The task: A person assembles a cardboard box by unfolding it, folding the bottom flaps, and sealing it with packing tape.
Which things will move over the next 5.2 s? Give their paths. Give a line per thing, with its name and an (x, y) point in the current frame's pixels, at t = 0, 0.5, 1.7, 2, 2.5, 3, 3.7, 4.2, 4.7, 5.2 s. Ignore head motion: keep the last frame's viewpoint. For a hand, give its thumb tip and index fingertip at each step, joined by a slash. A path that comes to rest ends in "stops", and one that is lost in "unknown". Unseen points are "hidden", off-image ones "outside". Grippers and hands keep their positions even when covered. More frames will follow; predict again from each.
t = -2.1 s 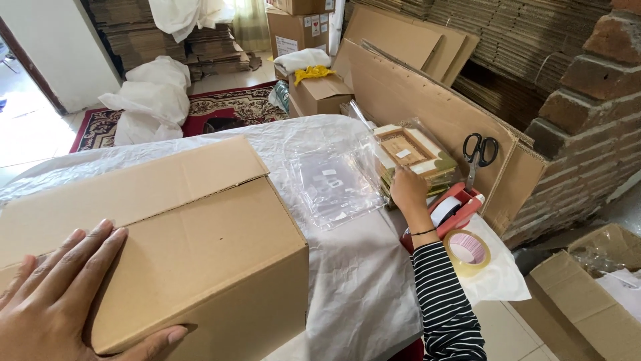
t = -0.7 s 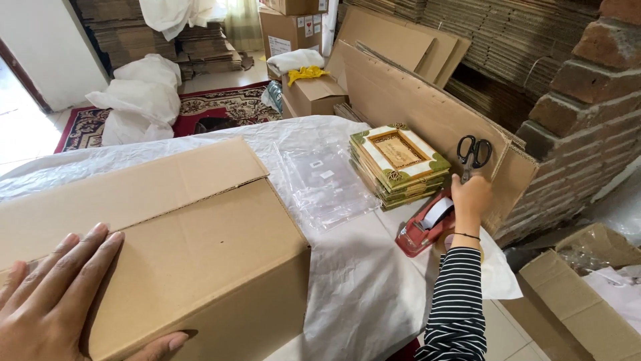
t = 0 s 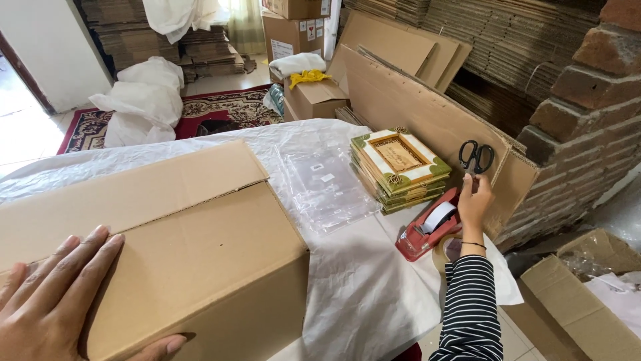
brown cardboard box: (165, 253) (172, 248) (151, 253) (143, 270) (148, 280) (146, 291) (150, 301) (158, 303) stops
black-handled scissors: (476, 167) (475, 168) (331, 217) stops
left hand: (184, 334)/(114, 236) (175, 338)/(114, 237) (192, 334)/(117, 232) (189, 334)/(109, 235) (188, 337)/(106, 238) (183, 337)/(111, 241) (181, 341)/(113, 249) (184, 341)/(124, 247) (184, 338)/(116, 243) (89, 343)/(39, 263)
right hand: (469, 175)/(469, 177) (470, 171)/(476, 159) (305, 147)/(306, 134) (253, 182)/(238, 173) (256, 189)/(246, 189) (267, 212)/(237, 193) (245, 216)/(229, 201) (227, 222)/(200, 211) (259, 192)/(236, 193) (269, 196)/(244, 191)

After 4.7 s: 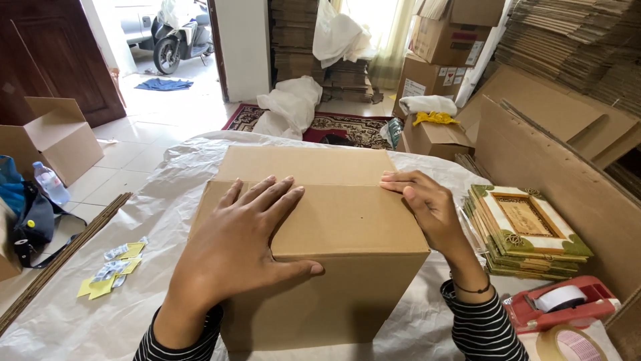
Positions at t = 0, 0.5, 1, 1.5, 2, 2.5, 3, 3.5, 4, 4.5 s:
left hand: (322, 270)/(300, 188) (279, 240)/(258, 183) (195, 222)/(227, 175) (195, 222)/(219, 166) (188, 220)/(223, 179) (146, 244)/(224, 190) (162, 232)/(216, 184) (158, 249)/(221, 190) (177, 299)/(226, 261) (167, 254)/(221, 204)
right hand: (404, 189)/(380, 186) (408, 196)/(385, 187) (417, 195)/(394, 187) (416, 202)/(396, 176) (411, 199)/(383, 186) (427, 205)/(389, 188) (423, 206)/(390, 192) (424, 218)/(402, 201) (432, 213)/(399, 196) (434, 221)/(397, 199)

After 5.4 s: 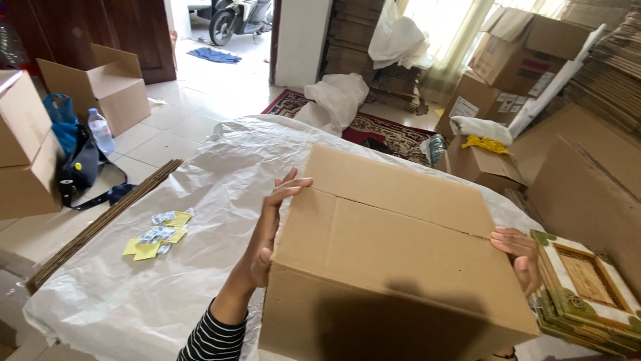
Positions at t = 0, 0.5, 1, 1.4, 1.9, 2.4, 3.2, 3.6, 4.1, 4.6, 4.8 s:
brown cardboard box: (391, 266) (394, 265) (386, 264) (390, 263) (401, 259) (390, 254) (390, 255) (383, 249) (384, 251) stops
left hand: (265, 251)/(298, 192) (269, 247)/(303, 197) (261, 232)/(296, 194) (262, 227)/(298, 196) (326, 191)/(337, 197) (309, 196)/(323, 200) stops
right hand: (536, 263)/(500, 241) (522, 258)/(494, 244) (521, 262)/(488, 247) (522, 264)/(493, 243) (546, 267)/(478, 235) (525, 261)/(475, 239) (523, 253)/(508, 242) (520, 259)/(491, 249) (514, 255)/(489, 246) (522, 260)/(476, 240) (519, 260)/(473, 241)

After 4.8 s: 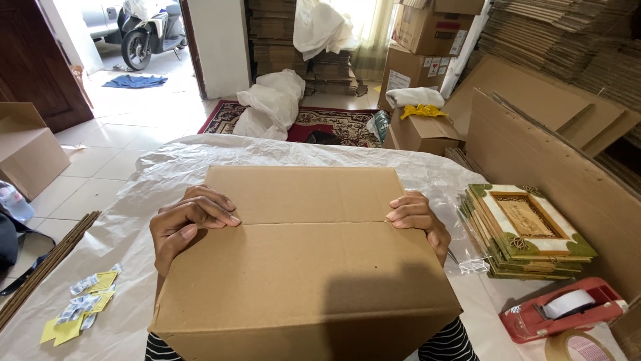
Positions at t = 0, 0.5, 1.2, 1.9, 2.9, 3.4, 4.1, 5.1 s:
left hand: (191, 230)/(221, 231) (180, 238)/(222, 229) (175, 243)/(235, 230) (194, 225)/(211, 224) (191, 242)/(224, 239) (187, 239)/(218, 238) (195, 230)/(218, 238) (193, 235)/(228, 225)
right hand: (436, 234)/(395, 224) (432, 238)/(387, 228) (434, 235)/(402, 231) (432, 227)/(426, 229) (434, 228)/(427, 231) (443, 235)/(408, 219) (458, 250)/(395, 220) (447, 234)/(414, 219)

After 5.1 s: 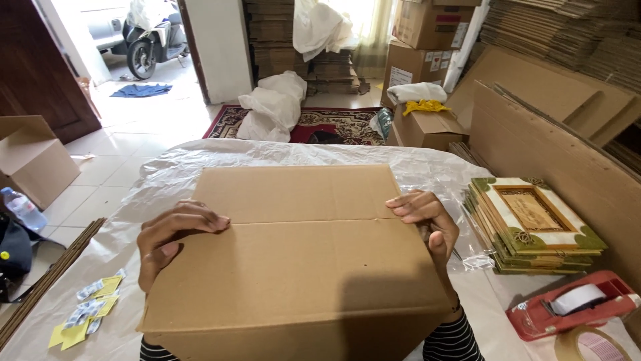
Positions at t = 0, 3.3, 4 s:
brown cardboard box: (298, 267) hidden (284, 252)
roll of clear packing tape: (593, 347) outside (479, 202)
right hand: (437, 234)/(406, 219) outside (452, 260)/(477, 247)

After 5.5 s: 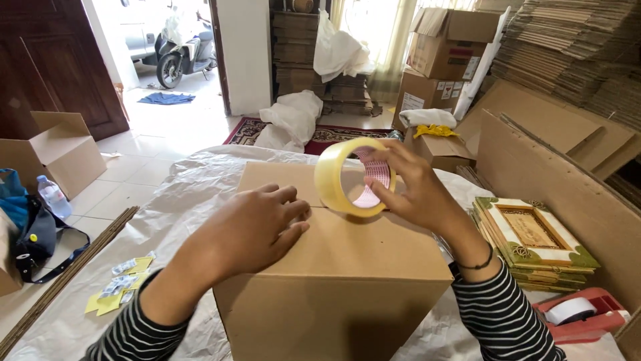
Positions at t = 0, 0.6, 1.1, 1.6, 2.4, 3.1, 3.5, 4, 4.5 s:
roll of clear packing tape: (356, 178) (347, 195) (348, 197) (363, 202) (356, 197) (354, 196) stops
left hand: (304, 226)/(303, 219) (303, 222)/(310, 191) (306, 228)/(323, 185) (309, 228)/(329, 187) (313, 229)/(330, 189) (311, 229)/(328, 187) (311, 229)/(330, 188) stops
right hand: (368, 182)/(364, 164) (365, 165)/(367, 189) (374, 227)/(374, 191) (395, 233)/(377, 191) (366, 228)/(360, 213) (344, 228)/(355, 214) (357, 226)/(368, 215) (356, 214)/(369, 214) (356, 203)/(377, 213)

